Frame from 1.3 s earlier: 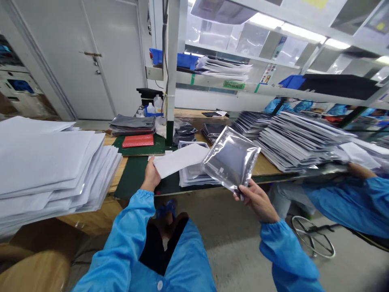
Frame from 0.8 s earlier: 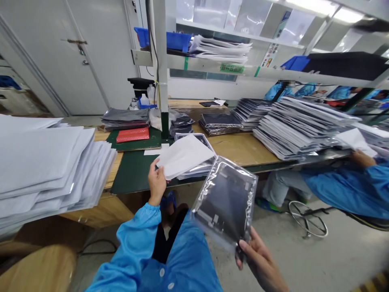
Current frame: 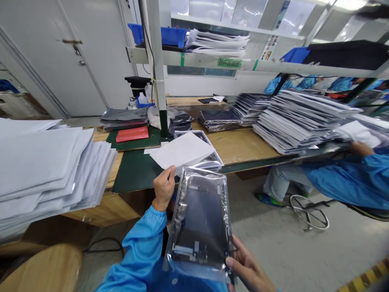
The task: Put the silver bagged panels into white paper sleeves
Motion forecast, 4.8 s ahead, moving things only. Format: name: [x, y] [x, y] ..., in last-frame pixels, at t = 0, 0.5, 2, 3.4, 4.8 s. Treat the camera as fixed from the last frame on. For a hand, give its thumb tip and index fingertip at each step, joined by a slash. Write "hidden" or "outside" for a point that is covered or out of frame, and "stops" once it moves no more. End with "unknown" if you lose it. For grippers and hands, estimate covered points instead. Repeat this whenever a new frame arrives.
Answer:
silver bagged panel: [199, 223] [196, 204] [199, 146] hidden hidden
white paper sleeve: [182, 152] [182, 154] [193, 111] [195, 140] [20, 167]
left hand: [174, 170]/[176, 168] [168, 175]/[162, 165] [168, 139]/[167, 137] [176, 153]/[174, 155] [80, 186]/[61, 179]
right hand: [225, 258]/[216, 228] [215, 233]/[209, 214] [230, 147]/[237, 141] [222, 151]/[223, 149] [215, 162]/[218, 164]

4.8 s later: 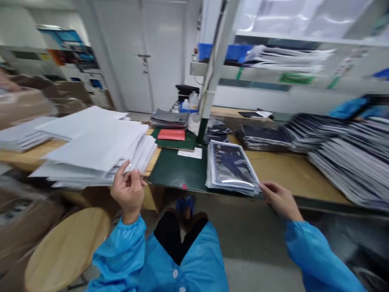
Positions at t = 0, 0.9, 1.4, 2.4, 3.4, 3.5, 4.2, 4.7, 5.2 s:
silver bagged panel: [232, 165] [232, 165] [235, 162] [239, 168] [266, 193] [265, 193] [241, 230] [227, 238] [226, 238]
white paper sleeve: hidden hidden hidden [219, 161] [211, 159] stops
left hand: [138, 169]/[127, 160] [219, 181]/[216, 179] [219, 180]/[216, 176] [219, 168]/[213, 168] [193, 154]/[179, 149] [198, 165]/[179, 155] [198, 170]/[199, 170] [198, 172]/[196, 174] [195, 175]/[193, 174]
right hand: [257, 185]/[259, 188] [252, 182]/[261, 188] [257, 177]/[263, 180] [258, 185]/[262, 183] [280, 226]/[277, 225] [277, 226]/[276, 227] [271, 280]/[257, 250] [261, 288]/[247, 253] [259, 288]/[246, 253]

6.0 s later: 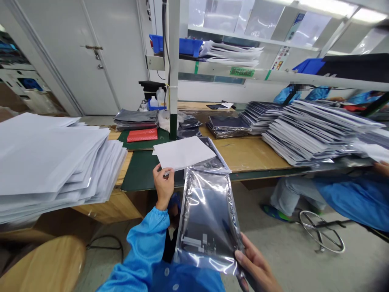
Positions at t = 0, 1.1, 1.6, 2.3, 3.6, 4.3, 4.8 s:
silver bagged panel: [208, 217] [205, 216] [206, 189] [209, 173] [207, 153] [207, 159] hidden
white paper sleeve: [184, 152] [183, 155] [182, 155] [183, 157] [204, 129] [207, 141] [198, 144]
left hand: [172, 170]/[172, 170] [169, 172]/[168, 165] [173, 175]/[172, 166] [180, 180]/[183, 178] [182, 142]/[180, 142] [183, 147]/[181, 140] [183, 158]/[179, 152]
right hand: [235, 248]/[226, 227] [232, 244]/[223, 223] [222, 213]/[218, 212] [217, 197]/[217, 198] [234, 146]/[232, 143] [233, 154]/[230, 150] [226, 161]/[224, 155]

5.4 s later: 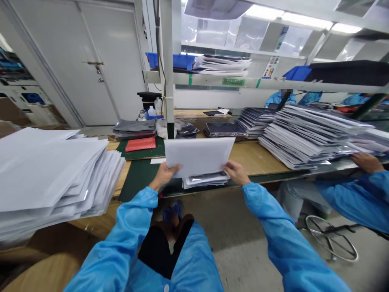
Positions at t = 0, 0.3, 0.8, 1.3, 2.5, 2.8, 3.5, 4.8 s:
white paper sleeve: [199, 157] [195, 152] [184, 168] [21, 164] [69, 159] stops
silver bagged panel: [204, 177] [204, 177] [204, 177] [204, 177] [204, 177] [200, 158] [198, 160] [203, 155]
left hand: [181, 166]/[179, 163] [179, 163]/[178, 164] [172, 173]/[174, 178] [61, 172]/[77, 167] [189, 178]/[186, 184] [189, 177]/[187, 181] [191, 175]/[190, 175] [194, 161]/[194, 161]
right hand: [221, 165]/[222, 166] [224, 161]/[225, 161] [221, 176]/[221, 171] [217, 186]/[215, 181] [221, 169]/[224, 173] [224, 162]/[226, 168] [209, 170]/[212, 168] [189, 176]/[188, 172]

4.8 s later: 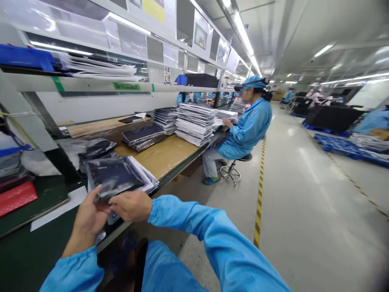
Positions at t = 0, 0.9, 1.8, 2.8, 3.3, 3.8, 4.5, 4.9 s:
silver bagged panel: [113, 174] hidden [166, 162] [164, 203] [155, 250] [156, 213] [150, 199] [137, 183]
white paper sleeve: [140, 174] [120, 190] [115, 181] [110, 180] [113, 187] [126, 185] [114, 183] [100, 165]
right hand: [110, 205]/[108, 201] [107, 213]/[118, 207] [185, 189]/[185, 190] [185, 230]/[183, 232] [189, 266]/[183, 269] [169, 242]/[168, 240] [153, 228]/[154, 227] [132, 216]/[133, 214]

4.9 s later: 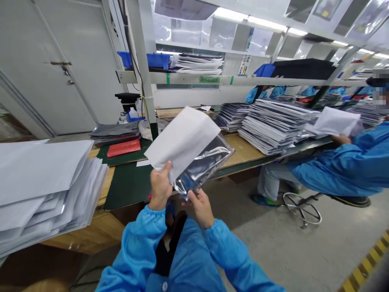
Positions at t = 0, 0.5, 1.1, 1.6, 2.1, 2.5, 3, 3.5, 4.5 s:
silver bagged panel: [202, 165] [188, 163] [189, 163] hidden hidden hidden [166, 190] hidden hidden
white paper sleeve: [182, 141] [187, 136] [191, 139] [189, 151] [182, 166] [183, 169] [182, 169] [183, 168] hidden
left hand: [170, 160]/[168, 157] [169, 152]/[167, 149] [170, 152]/[168, 151] [172, 163]/[169, 163] [162, 182]/[162, 181] [161, 181]/[164, 186] [156, 183]/[159, 188] [159, 185]/[156, 180] unknown
right hand: [192, 189]/[191, 187] [214, 145]/[214, 141] [213, 152]/[213, 146] [207, 161]/[207, 160] [206, 173]/[206, 169] [183, 182]/[183, 185] [174, 182]/[176, 186] [171, 178]/[174, 184] unknown

